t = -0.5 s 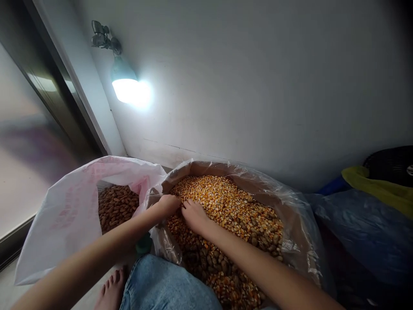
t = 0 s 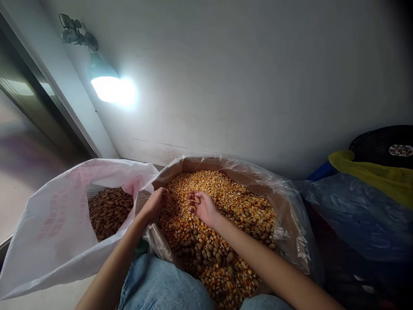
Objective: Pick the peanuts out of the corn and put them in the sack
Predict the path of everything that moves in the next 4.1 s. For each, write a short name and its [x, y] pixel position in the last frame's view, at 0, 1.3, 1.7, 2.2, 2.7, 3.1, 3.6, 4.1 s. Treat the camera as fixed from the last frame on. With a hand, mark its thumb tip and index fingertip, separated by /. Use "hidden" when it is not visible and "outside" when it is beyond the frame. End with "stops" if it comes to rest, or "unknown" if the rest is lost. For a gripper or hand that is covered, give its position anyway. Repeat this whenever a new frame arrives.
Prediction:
small handful of peanuts in shells: hidden hidden hidden hidden hidden hidden [319, 211] [302, 205]
left hand: [167, 191]/[169, 194] [173, 188]/[175, 190] [171, 186]/[171, 195] [168, 211]/[169, 212] [174, 212]/[174, 209] [189, 210]/[187, 211] [242, 187]/[237, 187] [240, 195]/[240, 195]
right hand: [195, 195]/[191, 194] [196, 193]/[189, 194] [192, 201]/[187, 196] [191, 199]/[188, 200] [250, 216]/[252, 217] [265, 216]/[264, 219] [307, 199]/[318, 213] [293, 193]/[298, 203]

